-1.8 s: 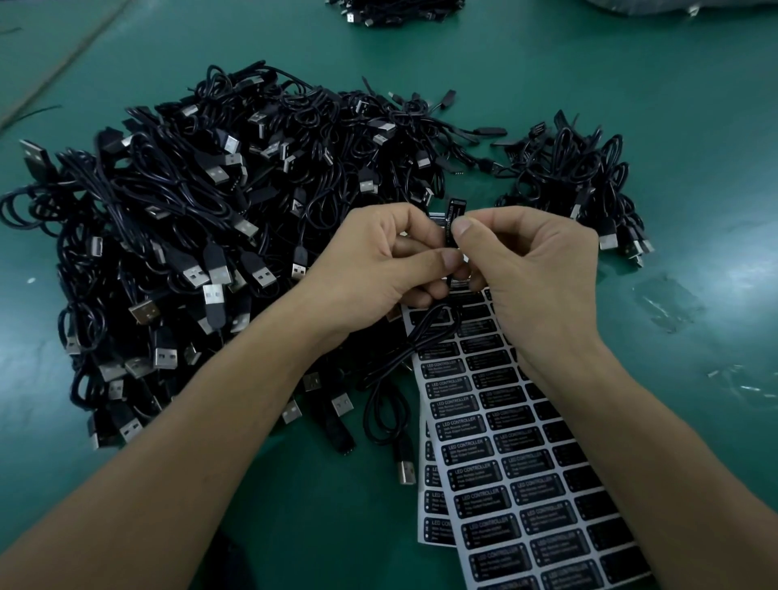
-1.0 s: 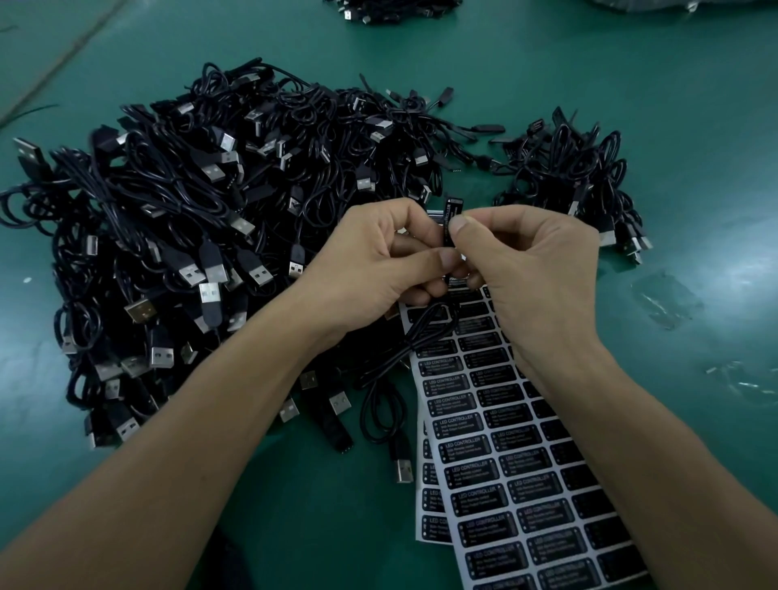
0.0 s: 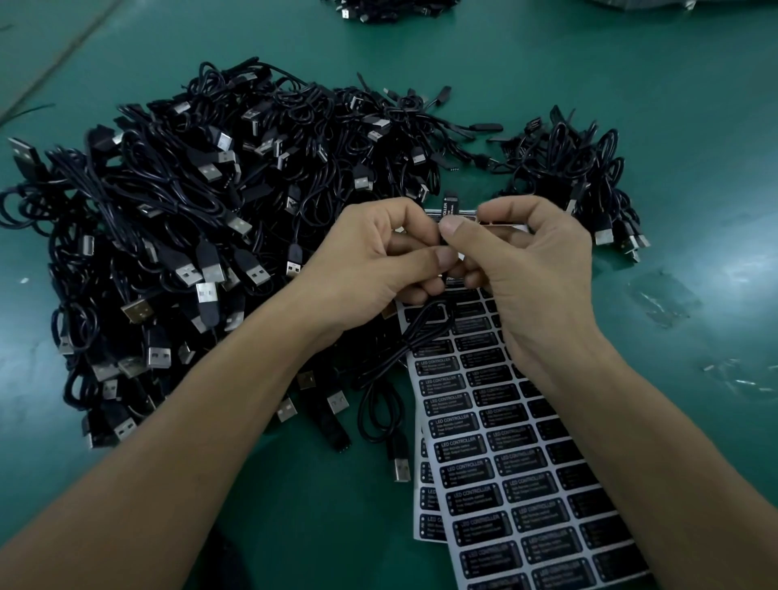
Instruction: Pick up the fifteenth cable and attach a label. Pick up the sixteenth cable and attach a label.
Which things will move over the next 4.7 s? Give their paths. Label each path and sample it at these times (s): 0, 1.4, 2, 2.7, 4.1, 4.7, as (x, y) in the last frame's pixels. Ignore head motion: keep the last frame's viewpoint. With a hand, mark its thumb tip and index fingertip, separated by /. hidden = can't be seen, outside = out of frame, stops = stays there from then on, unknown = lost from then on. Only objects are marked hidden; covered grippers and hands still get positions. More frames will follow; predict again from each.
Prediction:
black USB cable: (419, 326) (395, 285) (527, 171) (553, 176) hidden hidden
black USB cable: hidden hidden hidden hidden (373, 227) (453, 273)
small black label: (450, 212) (360, 158) (499, 57) hidden hidden hidden
left hand: (452, 258)/(442, 254) (372, 182)/(369, 205) (325, 139)/(365, 178) (359, 181)/(369, 202) (334, 123)/(380, 113) (373, 155)/(399, 207)
right hand: (446, 221)/(478, 211) (376, 286)/(395, 305) (517, 136)/(516, 156) (552, 100)/(585, 102) (430, 213)/(436, 198) (425, 238)/(412, 203)

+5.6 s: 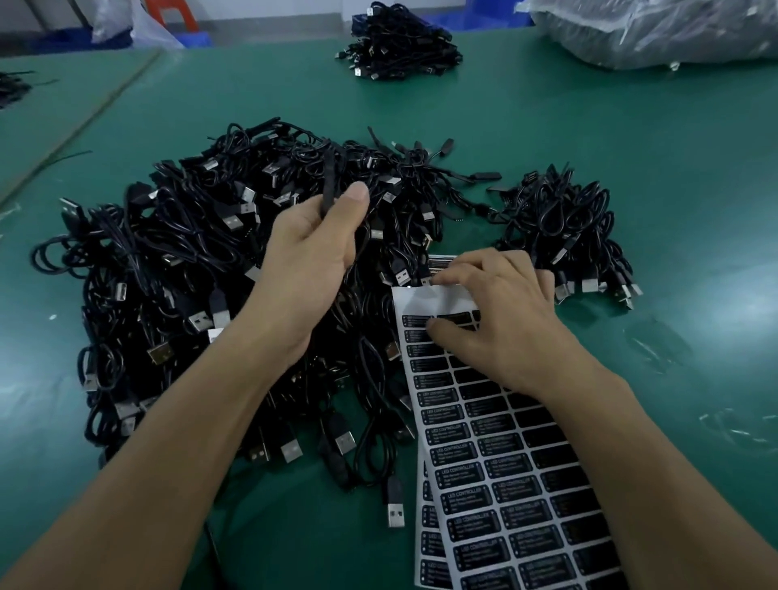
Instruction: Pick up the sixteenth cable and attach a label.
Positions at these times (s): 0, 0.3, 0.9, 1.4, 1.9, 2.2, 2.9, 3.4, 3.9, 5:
black USB cable: (359, 335) (358, 359) (354, 359) (351, 371) (335, 382) (333, 382) (333, 385) (343, 380) (367, 366) (356, 379)
sheet of black labels: (496, 432) (484, 419) (436, 421) (430, 422) (416, 428) (414, 427) (418, 427) (432, 428) (477, 433) (504, 443)
small black label: (417, 321) (434, 294) (422, 299) (420, 296) hidden hidden hidden (413, 312) (411, 288) (430, 273)
left hand: (355, 185)/(336, 245) (357, 205)/(383, 250) (421, 298)/(365, 265) (418, 297)/(362, 274) (425, 308)/(367, 284) (421, 305)/(368, 280) (427, 307)/(368, 282) (413, 291)/(362, 272) (410, 277)/(345, 263) (353, 221)/(371, 247)
right hand: (424, 318)/(430, 281) (451, 263)/(454, 269) (444, 264)/(451, 252) (439, 289)/(443, 261) (433, 290)/(435, 262) (432, 291)/(435, 264) (432, 290)/(441, 264) (439, 285)/(452, 259) (456, 280)/(467, 252) (428, 279)/(434, 285)

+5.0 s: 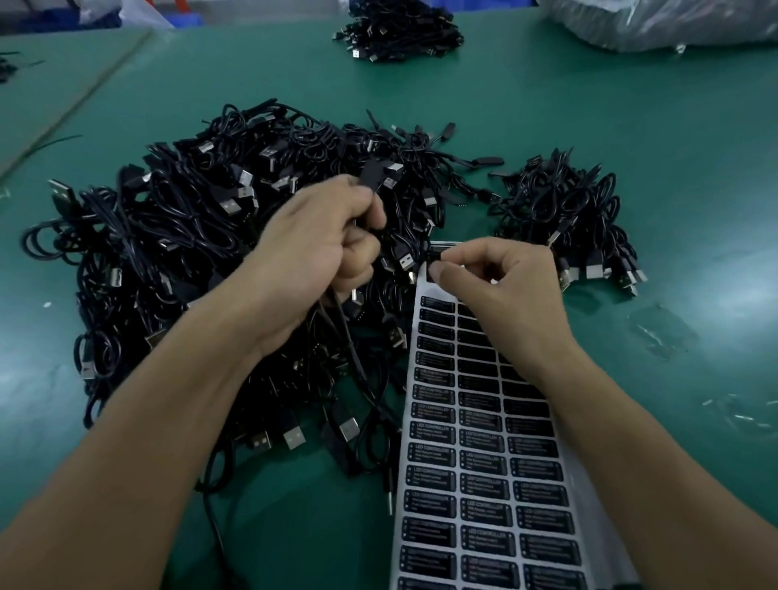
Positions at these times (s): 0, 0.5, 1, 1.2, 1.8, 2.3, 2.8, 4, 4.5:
black USB cable: (359, 365) (382, 380) (394, 390) (395, 392) (397, 386) stops
small black label: (434, 258) (443, 234) (431, 246) (434, 245) (437, 249) stops
left hand: (355, 203)/(374, 230) (407, 249)/(429, 267) (437, 279)/(425, 278) (429, 270)/(424, 279) (433, 279)/(430, 283) (432, 286)/(437, 283) (434, 286)/(442, 285) (441, 288)/(442, 285) (442, 288)/(442, 284)
right hand: (431, 264)/(437, 270) (449, 235)/(448, 244) (438, 248)/(435, 255) (439, 246)/(437, 252) (443, 248)/(438, 255) (441, 246)/(438, 255) (440, 247)/(440, 262) (437, 246)/(440, 254) (437, 247)/(439, 255)

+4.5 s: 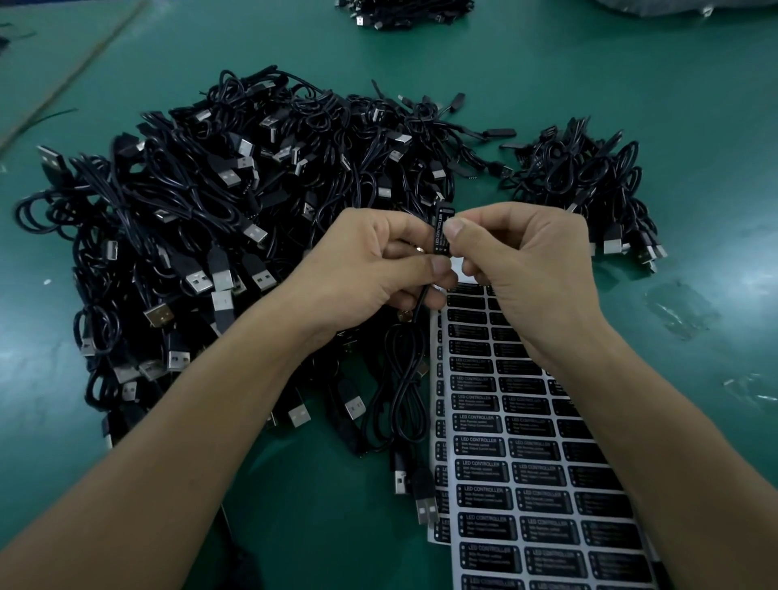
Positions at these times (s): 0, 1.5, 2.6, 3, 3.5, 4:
black USB cable: (407, 369) (410, 373) (407, 384) (408, 350) (499, 274) (588, 182)
small black label: (444, 228) (446, 225) (445, 229) (406, 181) (353, 158) hidden
left hand: (451, 264)/(450, 260) (447, 254)/(450, 263) (451, 255)/(446, 278) (418, 196)/(418, 234) (304, 122)/(357, 170) (316, 166)/(342, 179)
right hand: (445, 220)/(448, 229) (450, 220)/(450, 227) (447, 219)/(443, 243) (386, 271)/(406, 291) (454, 229)/(455, 223) (600, 120)/(609, 134)

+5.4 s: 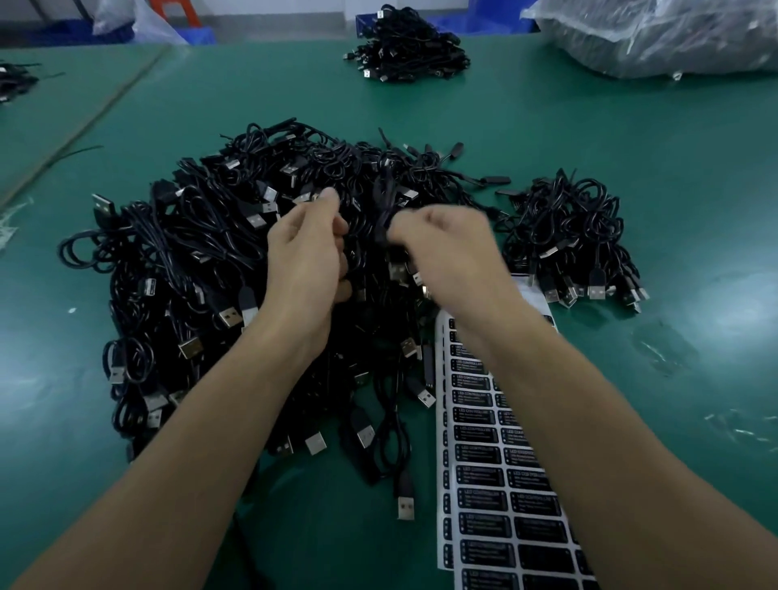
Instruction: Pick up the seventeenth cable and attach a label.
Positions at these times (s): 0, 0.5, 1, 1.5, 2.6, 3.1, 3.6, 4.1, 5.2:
black USB cable: (387, 219) (372, 320) (384, 367) (362, 361) (355, 369) (355, 375) (359, 379) stops
sheet of black labels: (511, 435) (511, 435) (511, 435) (511, 435) (516, 419) (477, 407) (495, 412) (497, 416) (497, 420)
small black label: (502, 316) (502, 316) (502, 316) (502, 316) (513, 302) (466, 292) (459, 286) (454, 297) (461, 297)
left hand: (326, 188)/(340, 230) (430, 242)/(436, 279) (423, 336)/(446, 334) (417, 225)/(452, 275) (393, 259)/(418, 276) (436, 282)/(386, 262) (438, 278)/(392, 265) (444, 286)/(394, 270) (446, 291)/(399, 272)
right hand: (386, 228)/(402, 263) (415, 289)/(420, 318) (467, 281)/(460, 260) (511, 277)/(483, 264) (488, 301)/(508, 290) (459, 281)/(486, 241) (446, 283)/(451, 297) (456, 287)/(470, 332) (459, 288)/(460, 318)

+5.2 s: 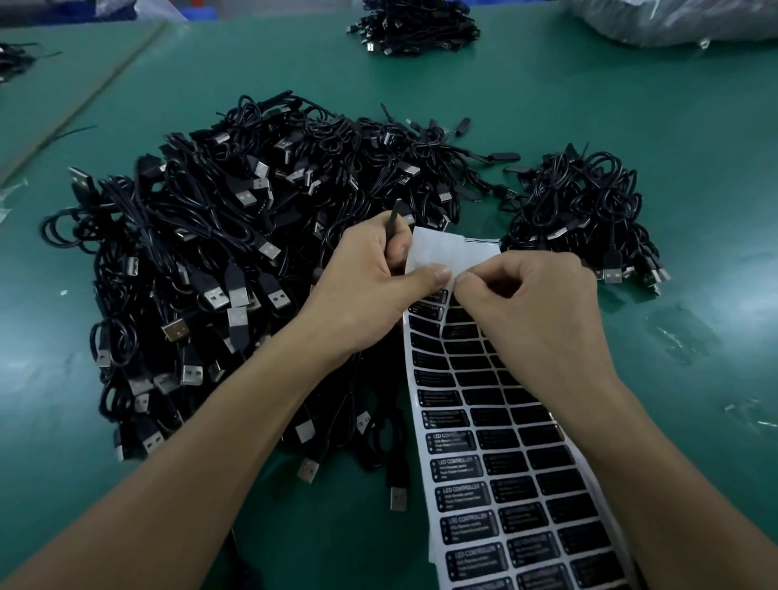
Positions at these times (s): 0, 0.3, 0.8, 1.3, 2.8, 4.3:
black USB cable: (350, 371) (351, 374) (358, 375) (358, 369) (385, 365) (411, 370)
small black label: (459, 280) (509, 256) (464, 251) (450, 252) (466, 236) (457, 254)
left hand: (445, 273)/(393, 253) (446, 280)/(389, 258) (447, 243)/(388, 250) (438, 253)/(382, 247) (439, 255)/(466, 251) (462, 286)/(461, 290)
right hand: (458, 270)/(459, 302) (534, 248)/(529, 276) (475, 254)/(475, 269) (460, 252)/(463, 265) (473, 251)/(466, 249) (456, 258)/(456, 263)

